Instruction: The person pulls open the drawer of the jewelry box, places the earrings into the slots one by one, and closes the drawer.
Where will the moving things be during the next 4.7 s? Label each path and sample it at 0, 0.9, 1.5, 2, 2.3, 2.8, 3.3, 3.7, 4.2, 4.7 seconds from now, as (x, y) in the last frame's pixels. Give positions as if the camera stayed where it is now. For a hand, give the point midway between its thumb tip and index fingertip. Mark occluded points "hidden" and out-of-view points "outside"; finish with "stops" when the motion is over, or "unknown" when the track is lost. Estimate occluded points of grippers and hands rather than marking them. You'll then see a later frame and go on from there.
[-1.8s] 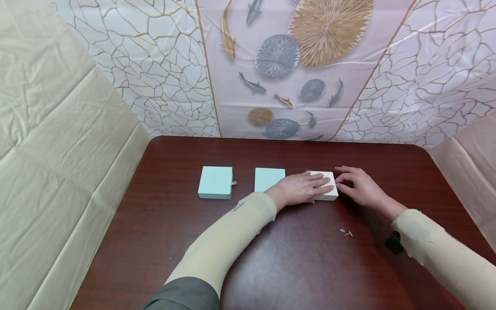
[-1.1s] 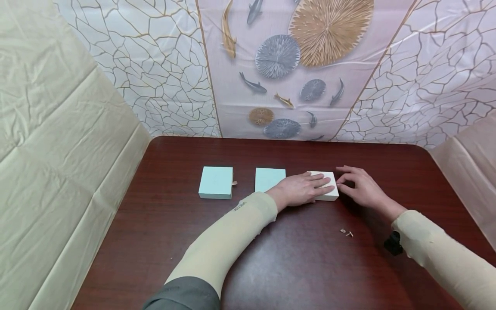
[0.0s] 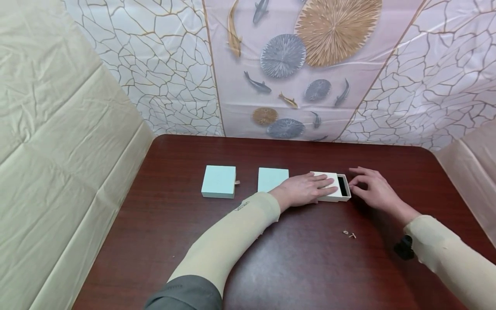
right hand: (353, 187) (360, 187) (360, 187) (362, 187) (366, 187) (365, 197) (357, 212) (353, 225) (349, 229) (348, 231)

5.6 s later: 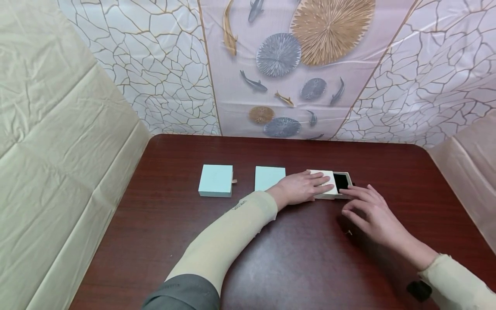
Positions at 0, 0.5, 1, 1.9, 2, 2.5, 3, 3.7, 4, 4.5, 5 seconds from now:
small stud earring: hidden (346, 195) (347, 182) (341, 179) stops
right hand: (347, 213) (351, 194) (352, 182) (345, 176) stops

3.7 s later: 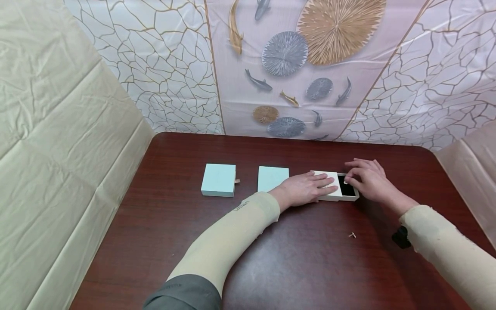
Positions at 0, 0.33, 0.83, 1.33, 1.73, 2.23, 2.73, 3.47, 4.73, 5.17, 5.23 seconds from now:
right hand: (350, 181) (350, 180) (351, 179) (351, 180) (352, 180) (353, 179) (356, 186) (359, 212) (355, 235) stops

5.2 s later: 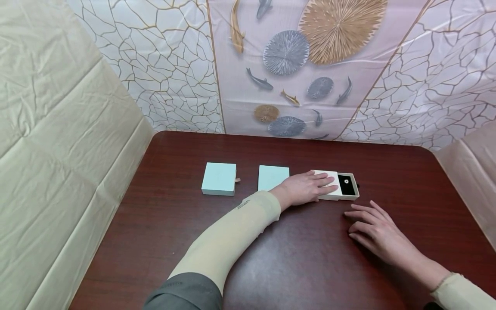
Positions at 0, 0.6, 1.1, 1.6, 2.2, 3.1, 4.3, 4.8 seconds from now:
small stud earring: hidden hidden (355, 206) (354, 190) (350, 186) stops
right hand: (353, 234) (353, 227) (359, 206) (359, 189) (354, 185) stops

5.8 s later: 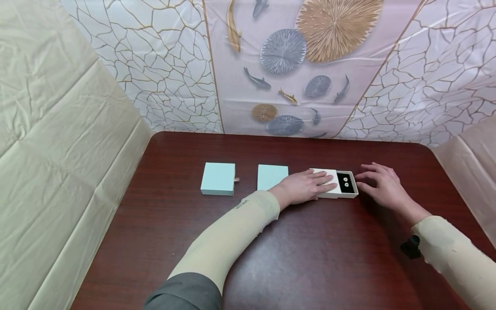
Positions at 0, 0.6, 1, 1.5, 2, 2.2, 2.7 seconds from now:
right hand: (360, 181) (359, 183) (358, 183) (354, 182) stops

